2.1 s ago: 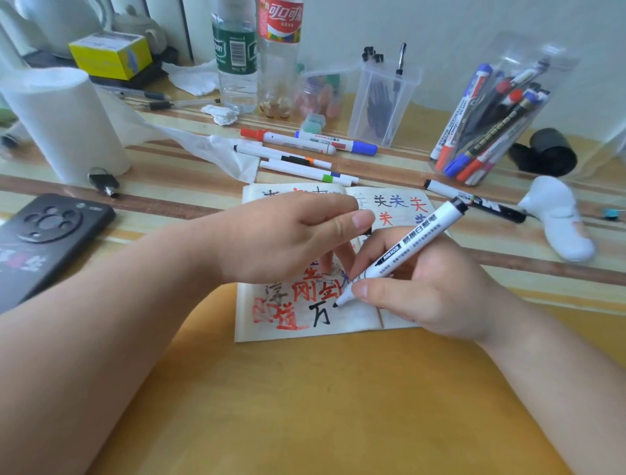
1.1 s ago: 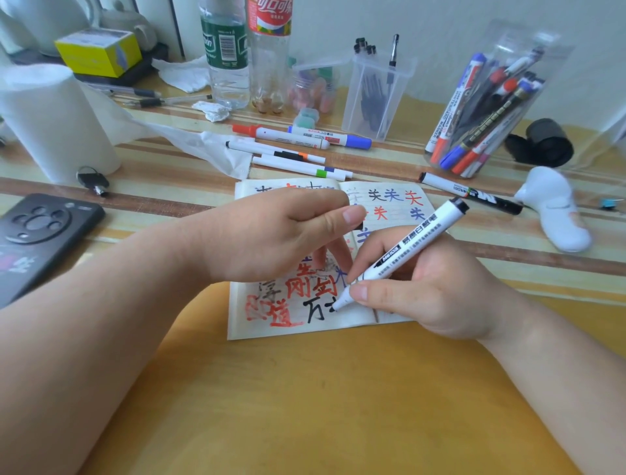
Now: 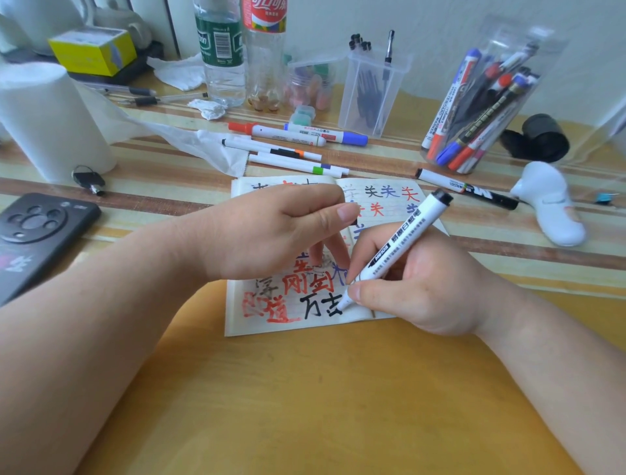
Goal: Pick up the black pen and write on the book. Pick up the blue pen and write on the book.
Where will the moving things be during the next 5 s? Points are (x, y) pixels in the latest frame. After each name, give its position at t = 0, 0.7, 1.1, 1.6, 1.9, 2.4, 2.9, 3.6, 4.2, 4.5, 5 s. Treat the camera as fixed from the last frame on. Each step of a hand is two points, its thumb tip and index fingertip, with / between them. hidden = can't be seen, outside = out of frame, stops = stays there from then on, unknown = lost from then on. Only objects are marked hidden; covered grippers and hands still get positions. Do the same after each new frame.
white whiteboard marker with black end: (396, 250) (468, 195) (460, 208) (446, 194) (435, 185) (407, 175) outside hidden hidden hidden hidden
black marker cap: hidden (356, 215) (350, 216) (354, 212) (352, 205) (353, 204) outside hidden hidden hidden hidden
clear round jar of markers: (489, 98) (489, 98) (489, 98) (489, 98) (489, 98) (489, 98) (489, 98) (481, 98) (484, 89) (475, 101) (471, 96)
left hand: (355, 208)/(337, 238) (365, 221)/(356, 226) (362, 215)/(363, 229) (369, 224)/(369, 224) (376, 213)/(368, 209) (354, 184)/(351, 207) (358, 206)/(346, 194) (365, 209)/(365, 196) (363, 211)/(364, 202) (364, 210)/(363, 202) (366, 242)/(365, 235)
right hand: (350, 289)/(355, 288) (401, 215)/(407, 210) (409, 211)/(392, 196) (376, 209)/(381, 215) (384, 185)/(395, 230) (430, 160)/(434, 152) outside (472, 57)/(492, 33) (498, 54)/(520, 63) (494, 45)/(516, 53) (454, 60)/(473, 38)

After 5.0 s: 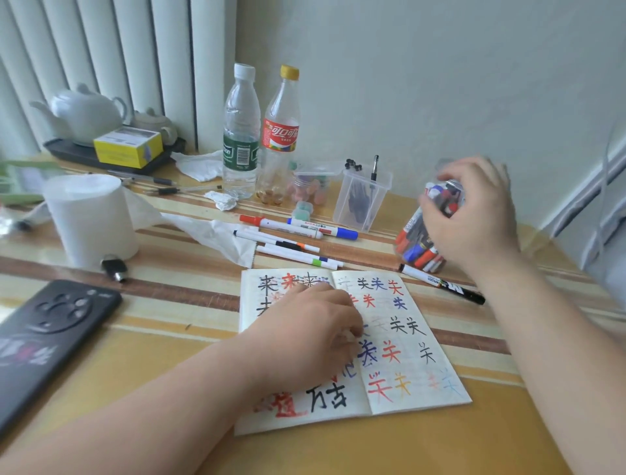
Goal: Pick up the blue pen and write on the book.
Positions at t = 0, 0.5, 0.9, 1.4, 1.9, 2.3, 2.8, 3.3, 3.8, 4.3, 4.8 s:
open notebook with Chinese characters: (352, 341) (337, 342) (325, 349) (333, 382) (335, 384) (336, 387) (338, 387) (341, 385) (395, 407) (399, 413) (399, 413)
blue marker with white and gold barrel: (323, 228) (323, 228) (341, 226) (451, 277) (479, 275) (380, 357) (354, 388) (355, 387) (421, 302) (422, 306) (428, 296)
blue marker cap: (347, 234) (347, 234) (371, 261) (414, 309) (419, 264) (346, 306) (323, 329) (326, 323) (365, 312) (341, 288) (316, 262)
left hand: (363, 340)/(360, 330) (355, 335)/(346, 329) (343, 333)/(319, 324) (363, 372)/(358, 310) (356, 333)/(348, 295) (270, 253)/(284, 252) (305, 277)/(291, 295) (315, 309)/(295, 303) (357, 341)/(359, 294) (387, 307)/(352, 343) (337, 271)/(318, 294)
right hand: (426, 195)/(439, 182) (353, 237)/(335, 232) (359, 241)/(355, 232) (416, 278)/(426, 297) (448, 262)/(439, 251) (348, 407)/(335, 352) (325, 462)/(306, 375) (316, 456)/(306, 370) (396, 292)/(386, 303) (406, 313)/(389, 315) (403, 305)/(411, 312)

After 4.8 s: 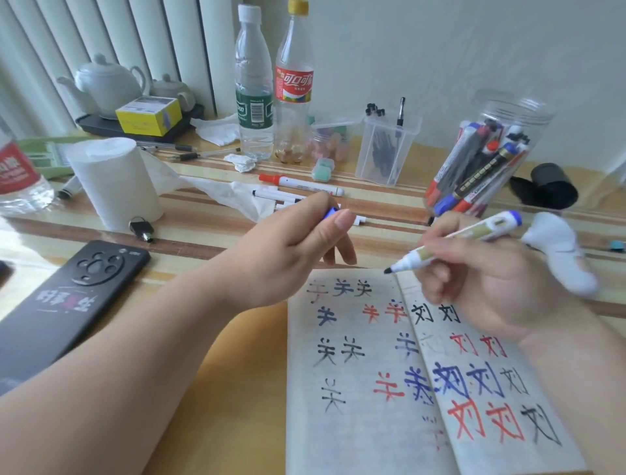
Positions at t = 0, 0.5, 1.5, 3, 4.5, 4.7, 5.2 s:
blue marker with white and gold barrel: (455, 240) (379, 247) (368, 249) (375, 256) (428, 221) (420, 224) (400, 231)
blue marker cap: (332, 212) (324, 217) (310, 228) (314, 235) (340, 245) (342, 251) (345, 251)
left hand: (349, 215)/(333, 244) (319, 185)/(331, 229) (315, 191)/(335, 240) (327, 197)/(343, 239) (344, 257)/(347, 245) (345, 261)/(349, 252) (356, 258)/(345, 269)
right hand: (425, 250)/(435, 259) (346, 279)/(341, 273) (340, 258)/(354, 268) (344, 269)/(355, 270) (395, 225)/(402, 231) (385, 231)/(391, 234) (363, 241)/(376, 245)

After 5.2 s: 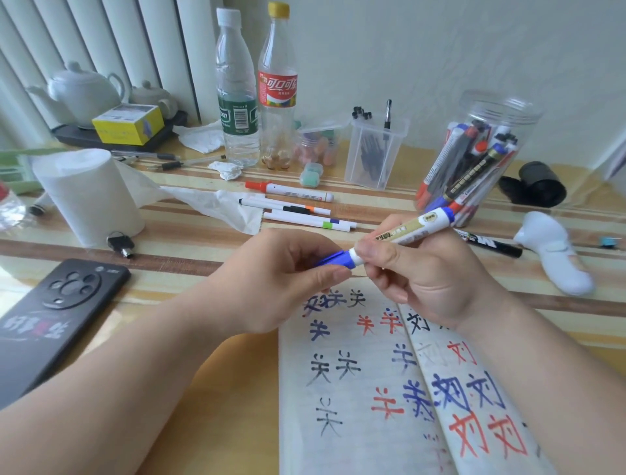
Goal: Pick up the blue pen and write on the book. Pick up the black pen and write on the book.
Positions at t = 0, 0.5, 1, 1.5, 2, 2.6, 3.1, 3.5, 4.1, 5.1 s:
blue marker with white and gold barrel: (391, 239) (396, 216) (428, 191) (594, 20) hidden hidden hidden hidden hidden hidden
blue marker cap: (335, 261) (351, 248) (391, 233) (532, 74) hidden hidden hidden hidden hidden hidden
slim marker with black and white barrel: (474, 240) (474, 240) (474, 240) (474, 240) (474, 240) (474, 240) (468, 235) (468, 211) (461, 228) (428, 255)
glossy black marker cap: (510, 251) (510, 251) (510, 251) (510, 251) (510, 251) (510, 251) (475, 250) (441, 250) hidden (364, 278)
left hand: (347, 268)/(336, 280) (369, 256)/(354, 258) (381, 261)/(386, 237) (380, 261)/(388, 231) (387, 263)/(394, 237) (390, 269)/(392, 248) (378, 253)/(384, 259) (355, 234)/(363, 233) (374, 246)/(329, 289) (405, 336)/(367, 288)
right hand: (353, 251)/(367, 255) (372, 219)/(375, 226) (411, 186)/(469, 113) outside (477, 99)/(486, 103) (455, 121)/(526, 76) (487, 246)/(469, 233) (438, 223)/(445, 220) (422, 217)/(444, 232) (381, 280)/(387, 278)

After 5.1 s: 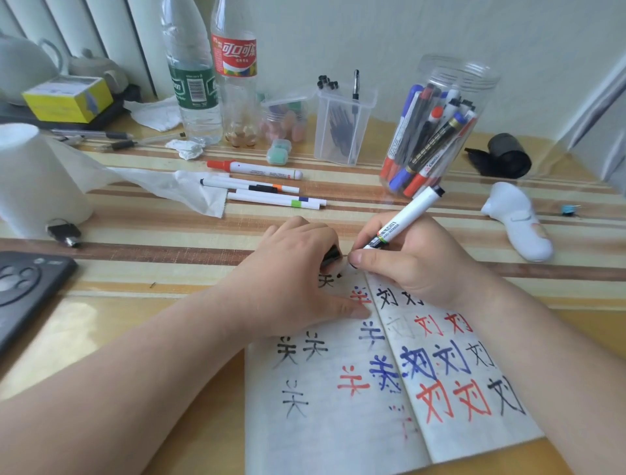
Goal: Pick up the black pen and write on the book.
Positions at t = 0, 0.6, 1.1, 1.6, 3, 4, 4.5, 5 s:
slim marker with black and white barrel: (393, 227) (396, 231) (396, 227) (393, 232) (432, 212) (394, 208) (413, 147) outside
glossy black marker cap: (332, 256) (330, 257) (331, 258) (330, 258) (331, 249) (332, 233) (351, 214) (459, 71)
left hand: (373, 311)/(335, 266) (374, 310)/(335, 267) (374, 312)/(337, 266) (374, 309)/(336, 267) (342, 253)/(341, 249) (346, 242)/(339, 251) (357, 240)/(350, 208) (335, 217)/(344, 206)
right hand: (348, 256)/(354, 254) (352, 251)/(362, 253) (353, 255)/(371, 260) (351, 252)/(365, 258) (389, 231)/(388, 226) (352, 221)/(373, 254) (407, 166)/(454, 108) outside

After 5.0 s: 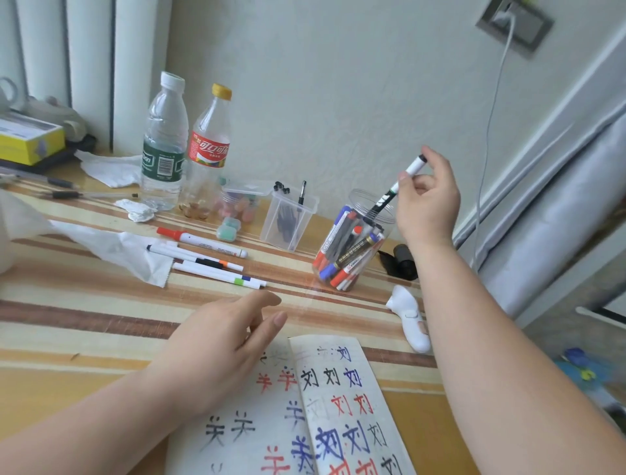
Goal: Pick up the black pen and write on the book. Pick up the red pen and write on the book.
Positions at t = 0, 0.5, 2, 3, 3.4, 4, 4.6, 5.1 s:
white marker with red end: (202, 242) (202, 242) (299, 293) (372, 330) (362, 339) (349, 291) (290, 351) (281, 341)
left hand: (280, 312)/(285, 298) (286, 315)/(285, 311) (264, 326)/(272, 312) (214, 255)/(221, 297) (246, 297)/(231, 320) (205, 434)/(236, 353) (205, 439)/(239, 349) (206, 438)/(247, 347)
right hand: (406, 173)/(419, 150) (379, 193)/(370, 221) (333, 264)/(333, 276) (410, 275)/(376, 297) (391, 281)/(374, 299) (364, 277)/(340, 287) (234, 366)/(243, 361) (233, 358)/(240, 367)

